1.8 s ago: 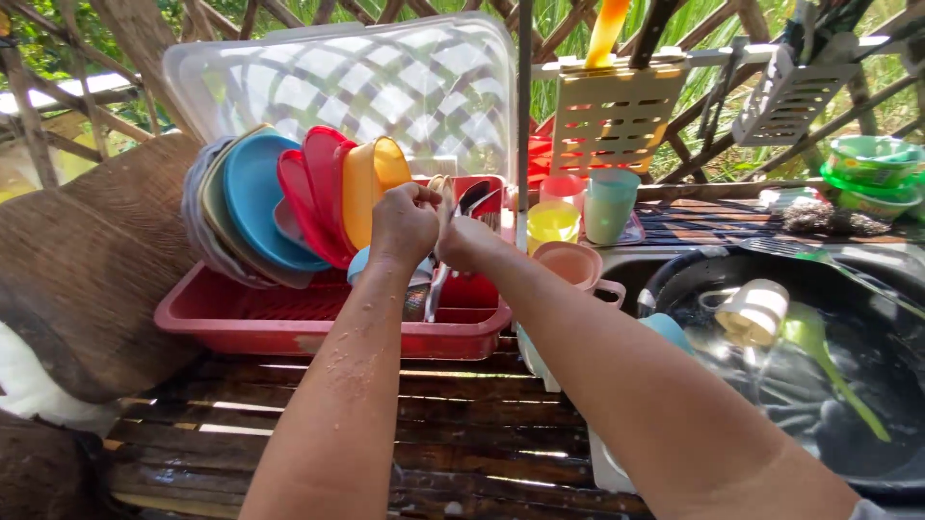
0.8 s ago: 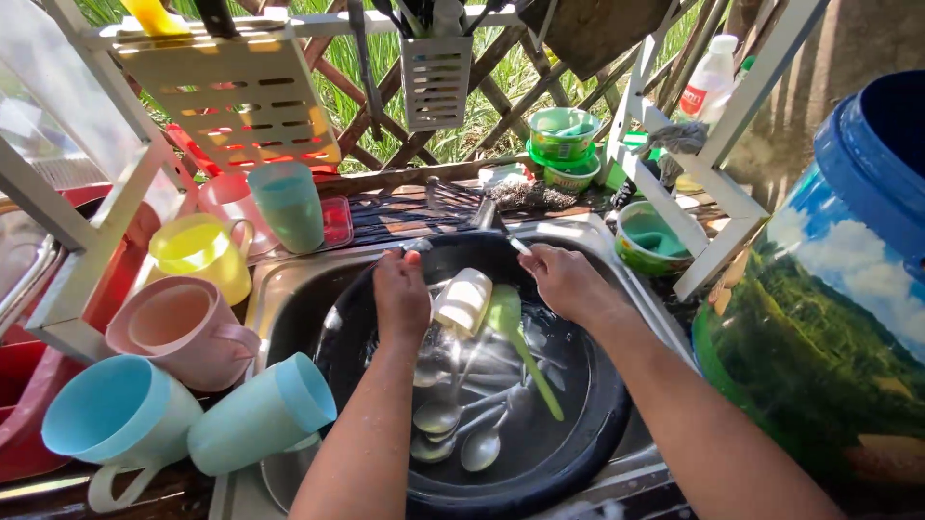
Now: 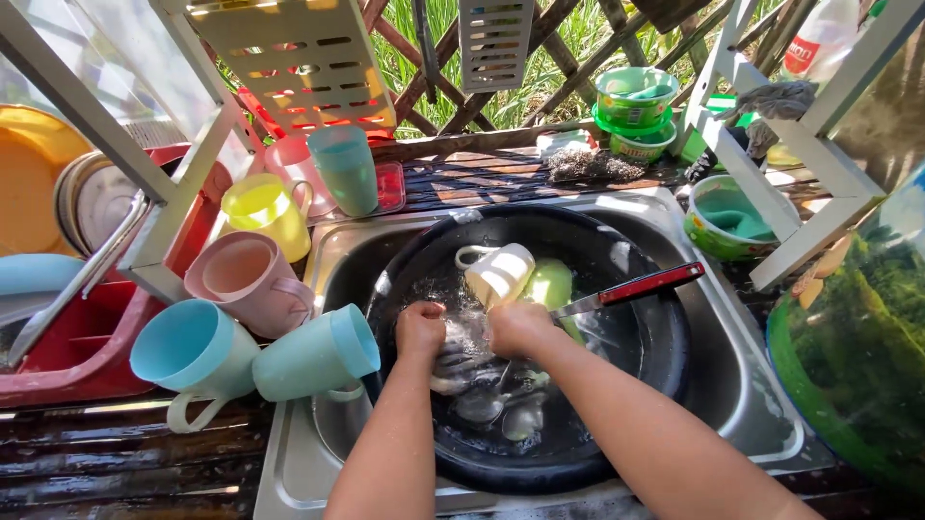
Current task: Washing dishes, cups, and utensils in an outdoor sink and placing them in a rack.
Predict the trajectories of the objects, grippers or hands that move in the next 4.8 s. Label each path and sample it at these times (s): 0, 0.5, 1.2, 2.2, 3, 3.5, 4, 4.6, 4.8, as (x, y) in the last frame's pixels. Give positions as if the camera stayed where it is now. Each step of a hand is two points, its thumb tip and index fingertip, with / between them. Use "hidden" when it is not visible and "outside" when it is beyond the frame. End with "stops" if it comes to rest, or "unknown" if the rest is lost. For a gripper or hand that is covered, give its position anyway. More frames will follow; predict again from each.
slotted spatula with red and black handle: (571, 308) (467, 228) (472, 228) (485, 240) (49, 198) (68, 333) (52, 306) stops
green plastic ladle: (555, 296) (555, 296) (555, 296) (555, 296) (555, 296) (555, 296) (561, 317) (567, 339) (565, 303)
left hand: (449, 319)/(443, 313) (403, 149)/(394, 156) (380, 77)/(340, 89) (353, 130)/(351, 135) (71, 232)/(78, 245) (68, 257)/(78, 278) (227, 223)/(230, 230) (473, 310)/(432, 282) (458, 277)/(459, 275)
right hand: (490, 334)/(503, 328) (472, 185)/(465, 213) (500, 242)/(512, 255) (515, 250)/(517, 277) (113, 292)/(112, 253) (44, 322)/(70, 307) (239, 257)/(268, 272) (531, 288)/(552, 272) (551, 261)/(563, 274)

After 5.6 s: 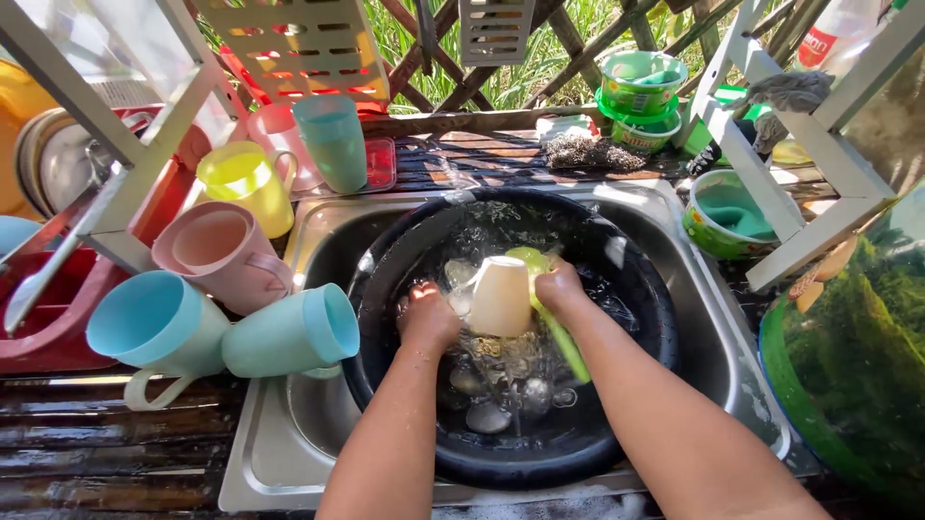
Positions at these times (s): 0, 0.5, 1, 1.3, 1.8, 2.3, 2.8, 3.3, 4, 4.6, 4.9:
green plastic ladle: (549, 311) (350, 173) (3, 137) (67, 169) (75, 200) stops
bunch of metal spoons: hidden hidden hidden hidden hidden hidden hidden hidden hidden (525, 288) (544, 308)
left hand: (446, 311)/(425, 269) (314, 127)/(313, 103) outside (20, 171)/(30, 165) (17, 77)/(30, 79) (454, 317)/(404, 297) (424, 261)/(426, 265) (457, 300)/(443, 286) (467, 285)/(464, 290) (476, 303)/(459, 292) (460, 289)/(457, 279)
right hand: (538, 271)/(542, 258) (365, 197)/(371, 162) (92, 176)/(86, 164) (84, 214)/(93, 202) (104, 168)/(111, 176) (502, 293)/(543, 268) (536, 271)/(536, 246) (483, 310)/(484, 300) (496, 261)/(528, 257) (514, 272)/(517, 263) (528, 280)/(535, 268)

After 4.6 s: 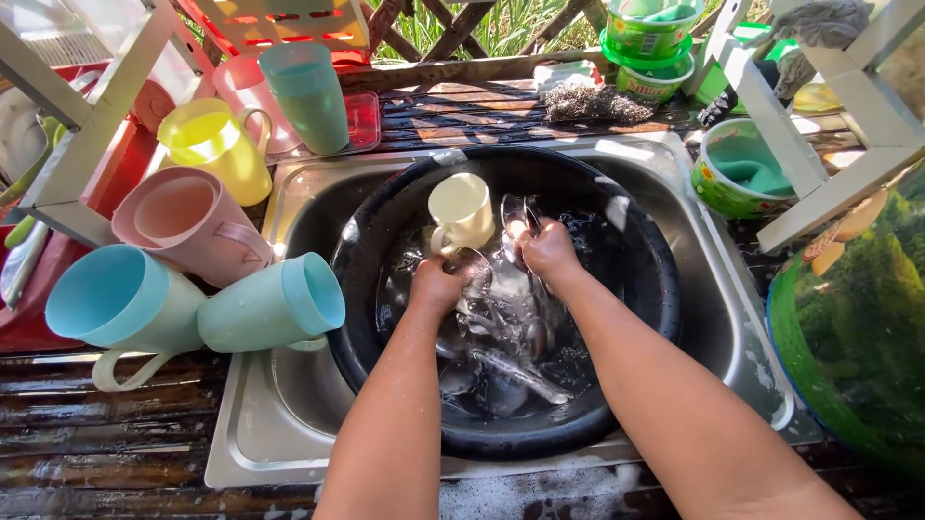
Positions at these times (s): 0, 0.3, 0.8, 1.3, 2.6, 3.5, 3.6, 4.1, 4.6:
bunch of metal spoons: (526, 253) (547, 274) (524, 233) (528, 250) (450, 297) (364, 177) (286, 180) outside (60, 172)
left hand: (474, 270)/(456, 258) (457, 256)/(454, 244) (467, 253)/(466, 259) (462, 230)/(472, 236) (443, 244)/(447, 280) (293, 40)/(313, 38) (158, 17)/outside outside/(7, 148) (86, 172)/(81, 159)
right hand: (515, 236)/(517, 226) (530, 244)/(537, 231) (511, 224)/(505, 221) (495, 236)/(515, 202) (469, 269)/(495, 272) (323, 152)/(342, 157) (238, 158)/(239, 142) outside (47, 127)/(74, 140)

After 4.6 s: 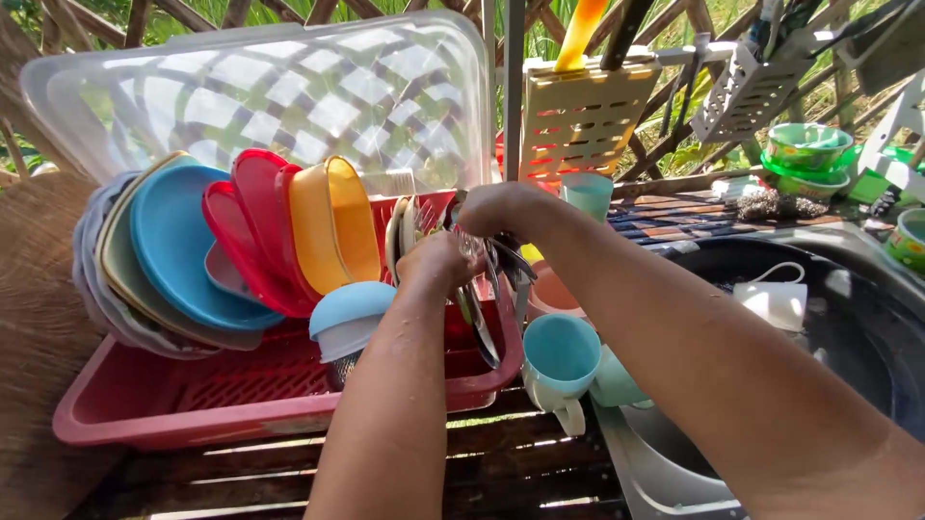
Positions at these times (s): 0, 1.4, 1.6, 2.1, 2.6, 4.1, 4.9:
bunch of metal spoons: (484, 260) (445, 238) hidden hidden hidden hidden hidden
left hand: (484, 261)/(455, 254) (692, 308)/(681, 307) (683, 339)/(664, 326) (709, 326)/(691, 310) (697, 331)/(685, 301) (675, 329)/(670, 317) (680, 352)/(670, 328)
right hand: (477, 231)/(483, 239) (788, 356)/(791, 364) (742, 353)/(727, 332) (735, 327)/(726, 321) (742, 327)/(756, 309) (722, 323)/(721, 308) (692, 320)/(694, 311)

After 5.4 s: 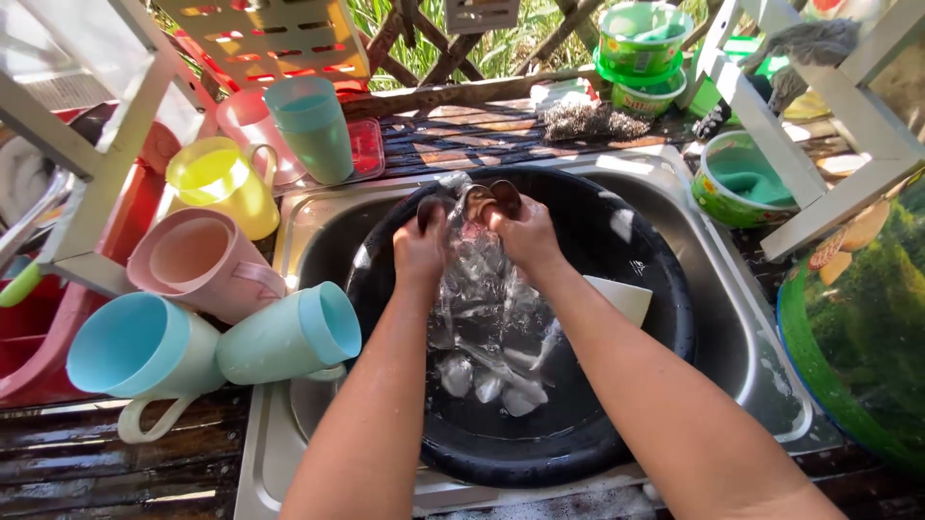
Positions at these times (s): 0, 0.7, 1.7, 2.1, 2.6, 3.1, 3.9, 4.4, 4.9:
cream plastic mug: (619, 303) (619, 303) (619, 303) (619, 303) (523, 288) (486, 256) (257, 179) outside outside
mint green plastic mug: (272, 339) (272, 339) (272, 339) (272, 339) (272, 339) (272, 339) (272, 339) outside outside
light blue plastic cup: (328, 322) (328, 322) (328, 322) (328, 322) (328, 322) (328, 322) (328, 322) outside outside
bunch of metal spoons: (488, 224) (86, 181) (115, 223) (7, 218) stops
left hand: (439, 208)/(445, 215) outside outside/(16, 174) (258, 336)/(276, 272) (443, 345)/(451, 301) (444, 303)/(428, 316) (276, 250)/(171, 139) unknown
right hand: (486, 225)/(477, 218) outside (100, 189)/(116, 182) (334, 292)/(388, 278) (526, 295)/(513, 305) (445, 281)/(468, 273) (320, 238)/(335, 282) outside outside

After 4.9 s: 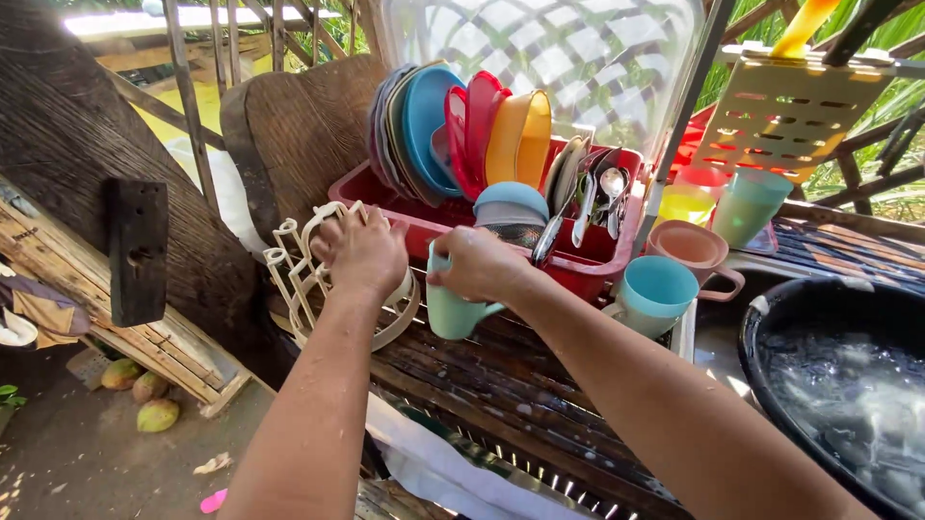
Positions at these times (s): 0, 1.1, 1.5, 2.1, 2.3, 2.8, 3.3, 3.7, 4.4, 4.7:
cream plastic mug: (387, 274) hidden hidden hidden hidden (364, 262) (364, 262) (364, 262) (371, 279) (331, 317)
mint green plastic mug: (455, 300) (806, 356) (785, 368) (788, 375) (774, 338) (585, 148) (170, 218) (306, 244) (327, 314) (279, 295)
light blue plastic cup: (438, 260) (921, 410) (891, 399) (856, 432) outside (703, 225) (311, 276) (295, 325) hidden hidden
cream plastic cup rack: (340, 286) (340, 286) (340, 286) (340, 286) (340, 286) (340, 286) (340, 286) (340, 286) (348, 296) (359, 295)
left hand: (416, 230)/(376, 216) (800, 390)/(791, 390) (812, 430)/(792, 417) (806, 395)/(777, 383) (758, 341)/(745, 345) (522, 114)/(588, 127) (125, 230)/(162, 211) (255, 248)/(284, 246) (318, 251)/(319, 243) (327, 237)/(327, 211)
right hand: (430, 294)/(438, 269) (863, 404)/(886, 425) (851, 414)/(853, 422) (856, 401)/(859, 400) outside/(920, 366) (733, 228)/(709, 227) (361, 280)/(348, 282) (287, 271)/(328, 196) (331, 275)/(335, 234) (373, 286)/(380, 253)

